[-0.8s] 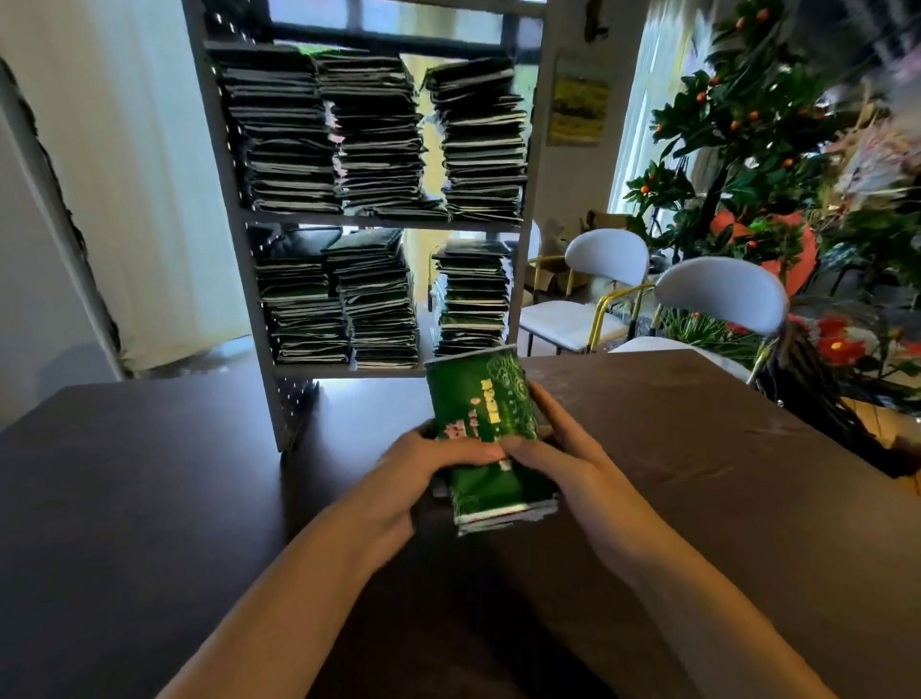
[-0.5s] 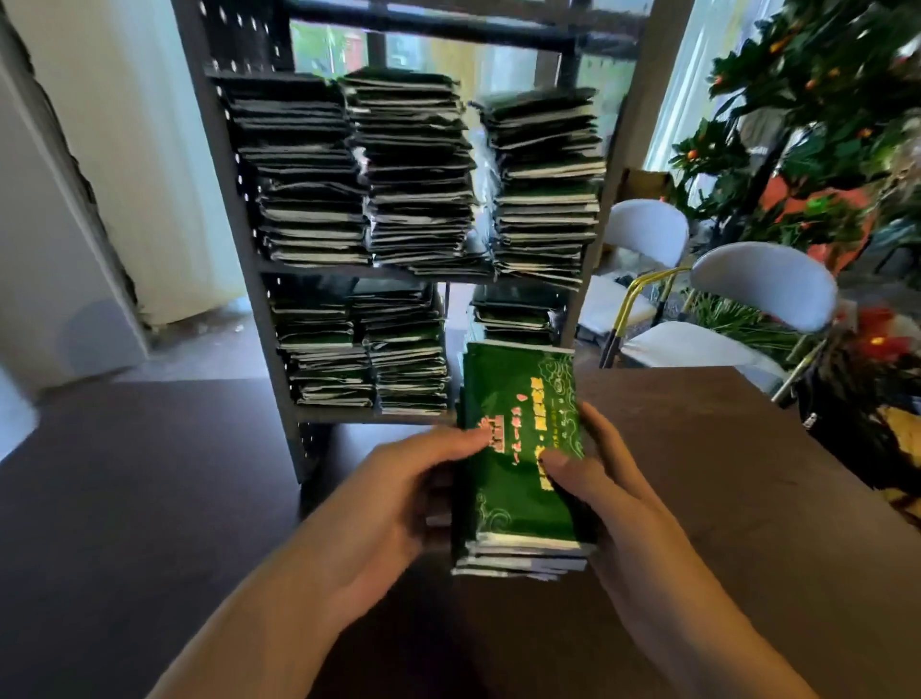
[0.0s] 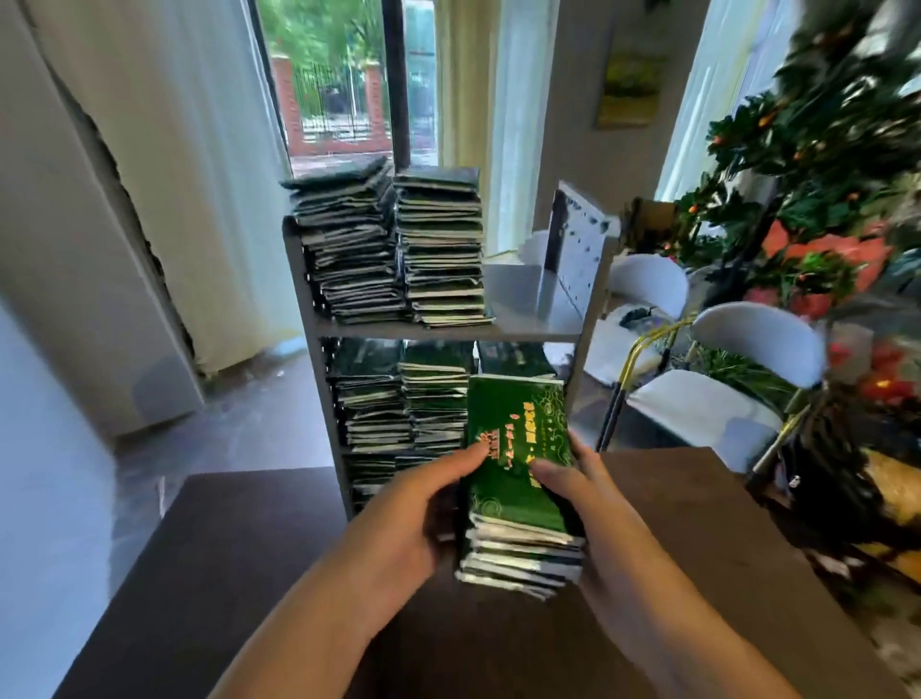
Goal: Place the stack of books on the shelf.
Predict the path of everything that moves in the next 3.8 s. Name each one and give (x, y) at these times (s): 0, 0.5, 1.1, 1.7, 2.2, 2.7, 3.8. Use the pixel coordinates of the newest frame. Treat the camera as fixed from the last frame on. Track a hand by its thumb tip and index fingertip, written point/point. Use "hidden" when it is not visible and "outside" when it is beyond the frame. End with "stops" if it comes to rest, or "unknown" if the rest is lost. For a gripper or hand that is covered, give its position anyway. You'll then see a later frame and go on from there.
stack of green booklets: (518, 478) (549, 327) (564, 275) (550, 272) (556, 260) (549, 265) (560, 259)
left hand: (502, 469)/(512, 469) (569, 327)/(560, 337) (587, 276)/(562, 296) (553, 257)/(526, 271) (544, 240)/(518, 238) (552, 335)/(490, 262) (552, 253)/(529, 226)
right hand: (521, 468)/(543, 412) (551, 307)/(562, 299) (647, 221)/(633, 211) (572, 247)/(566, 209) (577, 250)/(567, 212) stops

